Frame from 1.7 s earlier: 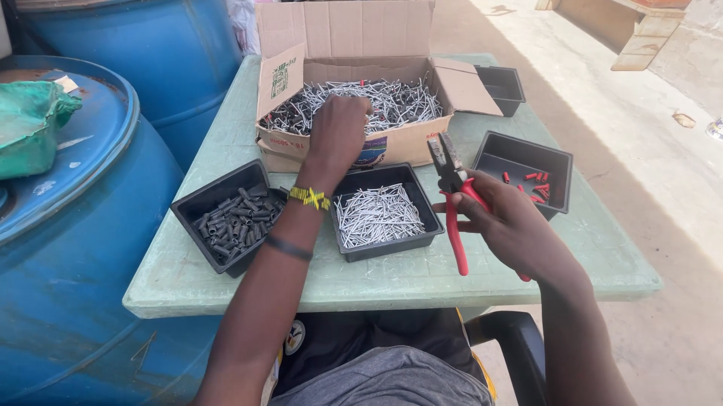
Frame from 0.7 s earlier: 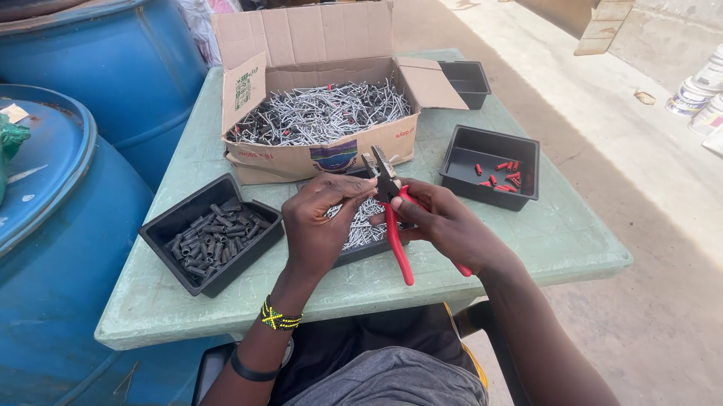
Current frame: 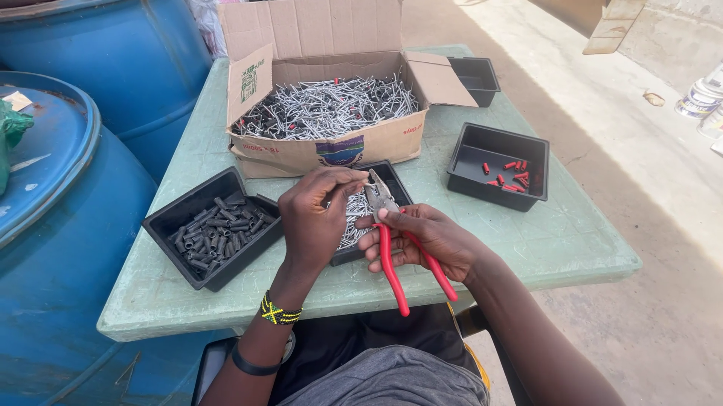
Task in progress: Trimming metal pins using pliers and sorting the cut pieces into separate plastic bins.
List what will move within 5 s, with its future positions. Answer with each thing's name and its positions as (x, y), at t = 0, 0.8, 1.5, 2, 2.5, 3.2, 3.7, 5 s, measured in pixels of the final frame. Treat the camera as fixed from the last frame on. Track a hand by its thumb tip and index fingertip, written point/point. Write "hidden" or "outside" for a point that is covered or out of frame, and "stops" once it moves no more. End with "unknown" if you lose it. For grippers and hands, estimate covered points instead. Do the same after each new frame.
red-handled pliers: (391, 226) (403, 212) (376, 182) (376, 188) (382, 188) (369, 199) (372, 206) (405, 187)
white metal pin: (369, 186) (390, 181) (372, 156) (369, 160) (376, 155) (353, 166) (347, 172) hidden
left hand: (355, 174)/(364, 178) (384, 186)/(378, 170) (456, 284)/(432, 260) (463, 304)/(461, 269) (464, 292)/(459, 280) (342, 178)/(349, 161) (342, 175)/(343, 175) (309, 148)/(325, 139)
right hand: (376, 213)/(361, 235) (394, 186)/(376, 222) (368, 181)/(348, 207) (364, 191)/(364, 214) (366, 198)/(373, 223) (359, 210)/(337, 208) (361, 214)/(342, 225) (413, 187)/(370, 194)

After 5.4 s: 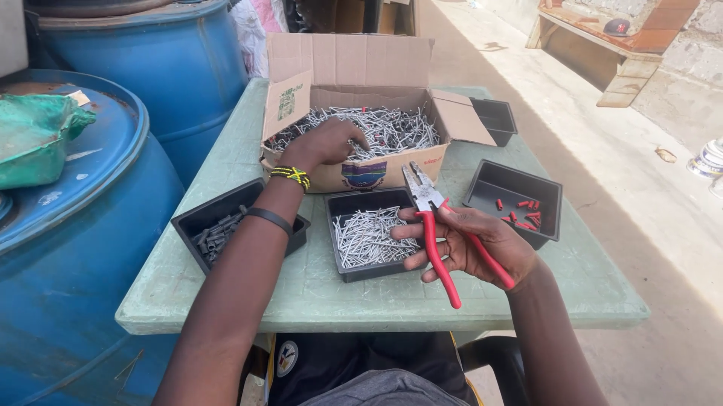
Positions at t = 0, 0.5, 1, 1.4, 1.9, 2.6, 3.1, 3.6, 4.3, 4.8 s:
red-handled pliers: (435, 212) (432, 206) (429, 211) (417, 220) (399, 228) (409, 222) (396, 214) (393, 208) (414, 182) (413, 186)
white metal pin: hidden (357, 107) (360, 78) (378, 158) (377, 180) (384, 187) (382, 185) (381, 180) (402, 166) hidden
left hand: (354, 148)/(368, 148) (354, 121)/(363, 113) (356, 92)/(367, 92) (363, 160)/(362, 161) (372, 185)/(373, 185) (386, 201)/(387, 197) (471, 331)/(490, 277) (456, 292)/(461, 276) (398, 220)/(417, 184) (332, 171)/(348, 158)
right hand: (443, 209)/(400, 218) (438, 206)/(400, 212) (436, 208)/(396, 216) (423, 220)/(386, 216) (400, 230)/(372, 226) (406, 219)/(382, 233) (402, 221)/(375, 223) (403, 217)/(384, 209) (399, 199)/(388, 182) (417, 189)/(378, 185)

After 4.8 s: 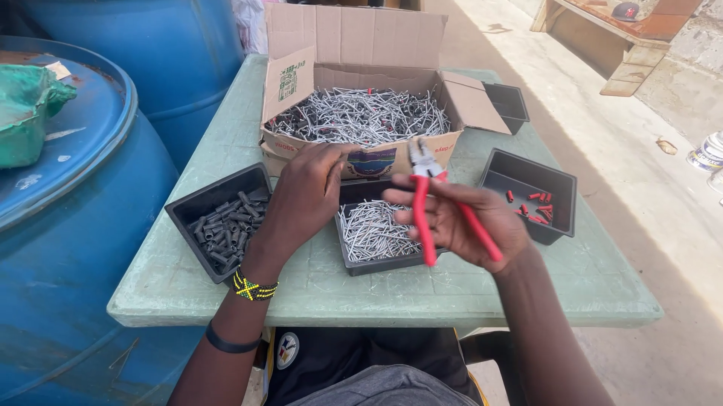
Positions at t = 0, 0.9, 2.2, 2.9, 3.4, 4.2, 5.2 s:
red-handled pliers: (430, 180) (494, 172) (486, 178) (444, 203) (463, 193) (451, 199) (444, 202)
white metal pin: hidden hidden (371, 113) (392, 138) hidden hidden hidden
left hand: (341, 162)/(359, 147) (384, 190)/(382, 191) (373, 112)/(373, 114) (382, 128)/(380, 123) (344, 127)/(364, 125) (354, 105)/(357, 94) (368, 134)/(369, 121)
right hand: (435, 184)/(392, 178) (497, 178)/(460, 167) (492, 179)/(454, 170) (448, 202)/(402, 201) (464, 191)/(419, 189) (454, 197)/(411, 199) (449, 200)/(406, 205)

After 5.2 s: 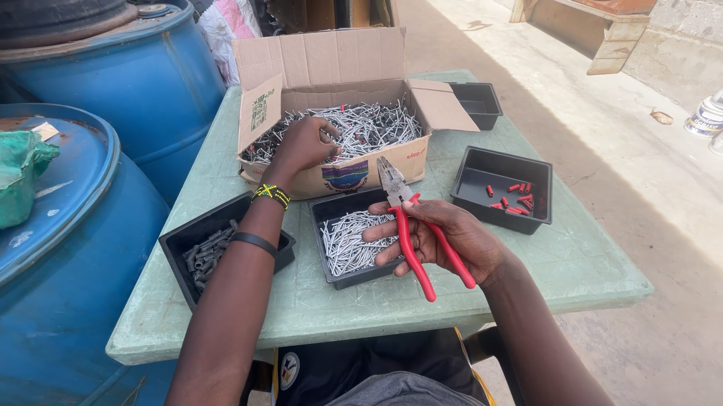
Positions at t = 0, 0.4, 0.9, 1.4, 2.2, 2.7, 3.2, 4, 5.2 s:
red-handled pliers: (404, 206) (407, 206) (410, 204) (411, 204) (409, 204) (411, 203) (377, 233) (376, 224) (376, 230)
long bent white metal pin: hidden hidden hidden (349, 128) (324, 110) (356, 136) (340, 178) (332, 177) (356, 202)
left hand: (338, 150)/(338, 137) (345, 146)/(345, 144) (336, 153)/(342, 150) (345, 126)/(351, 124) (301, 94)/(303, 90) (332, 110)/(329, 108) (308, 185)/(301, 197) (302, 188)/(301, 204) (352, 209)/(354, 207)
right hand: (406, 204)/(371, 213) (407, 204)/(374, 214) (409, 202)/(376, 213) (413, 201)/(377, 208) (408, 204)/(373, 211) (410, 201)/(372, 204) (372, 233)/(348, 233) (372, 224)/(347, 223) (360, 230)/(353, 241)

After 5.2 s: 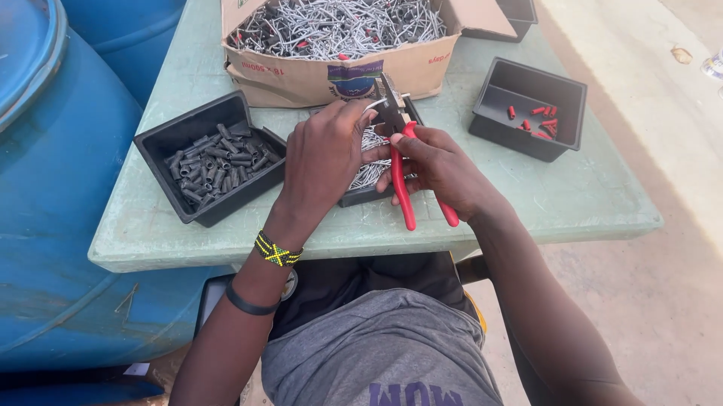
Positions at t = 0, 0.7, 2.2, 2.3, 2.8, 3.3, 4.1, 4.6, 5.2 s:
red-handled pliers: (402, 136) (399, 142) (400, 122) (399, 120) (411, 117) (408, 112) stops
long bent white metal pin: (377, 104) (389, 107) (375, 89) (372, 88) (392, 81) (386, 80) (381, 83) (384, 83) (379, 76)
left hand: (373, 111)/(373, 110) (364, 114)/(354, 130) (485, 240)/(484, 219) (483, 238)/(487, 218) (510, 264)/(499, 234) (507, 254)/(470, 237) (505, 241)/(461, 238) (507, 254)/(455, 245) (502, 286)/(470, 250)
right hand: (385, 134)/(372, 149) (391, 138)/(369, 149) (380, 129)/(387, 145) (382, 128)/(384, 144) (400, 116)/(408, 147) (389, 114)/(398, 146) (388, 114)/(394, 149) (387, 119)/(393, 151) (388, 118)/(390, 137)

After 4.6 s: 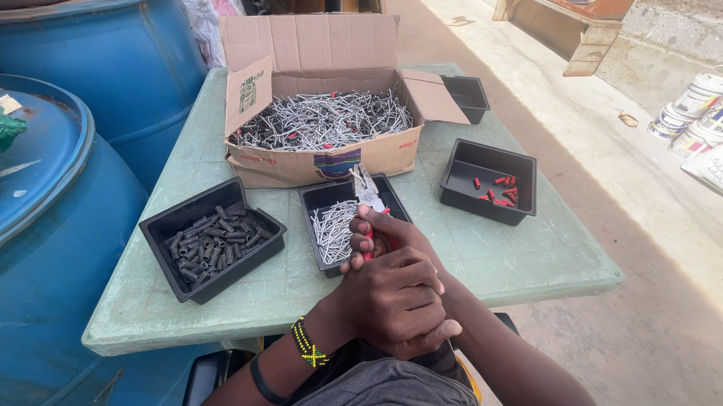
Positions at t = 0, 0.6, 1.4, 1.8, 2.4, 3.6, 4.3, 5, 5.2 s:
red-handled pliers: (372, 206) (372, 204) (371, 201) (369, 196) (372, 199) (432, 167) (436, 171) (425, 177) (425, 179)
small bunch of white pins: hidden hidden hidden hidden hidden hidden hidden (309, 67) (326, 84)
left hand: (463, 322)/(422, 314) (462, 352)/(435, 319) (484, 355)/(428, 329) (475, 319)/(428, 310) (349, 173)/(352, 148) (346, 175)/(346, 170) (308, 112)/(314, 110) (306, 62)/(303, 55) (322, 85)/(321, 79)
right hand: (360, 204)/(367, 231) (360, 204)/(363, 220) (361, 203)/(371, 232) (362, 196)/(368, 221) (353, 209)/(335, 209) (430, 171)/(391, 159) (432, 172)/(388, 166) (415, 177)/(384, 179) (417, 179)/(384, 179)

